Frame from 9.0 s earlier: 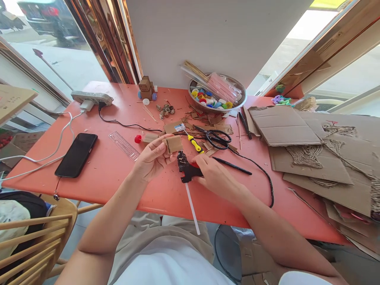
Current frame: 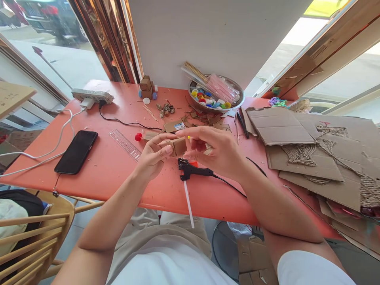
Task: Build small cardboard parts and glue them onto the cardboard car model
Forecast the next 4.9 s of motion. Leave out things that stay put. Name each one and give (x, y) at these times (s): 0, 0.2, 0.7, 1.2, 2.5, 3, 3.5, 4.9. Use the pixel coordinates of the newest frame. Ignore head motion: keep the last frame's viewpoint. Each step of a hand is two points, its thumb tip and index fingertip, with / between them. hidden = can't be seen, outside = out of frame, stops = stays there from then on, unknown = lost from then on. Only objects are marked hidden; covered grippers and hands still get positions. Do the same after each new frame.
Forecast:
left hand: (174, 145)/(176, 138) (175, 146)/(175, 141) (175, 144)/(177, 141) (174, 144)/(178, 138) (182, 153)/(175, 142) (186, 157)/(169, 135) (184, 153)/(175, 138) (176, 143)/(174, 141)
right hand: (177, 153)/(174, 140) (177, 152)/(170, 146) (175, 152)/(168, 142) (175, 153)/(169, 143) (176, 142)/(173, 130) (175, 149)/(178, 131) (177, 149)/(181, 131) (179, 151)/(174, 141)

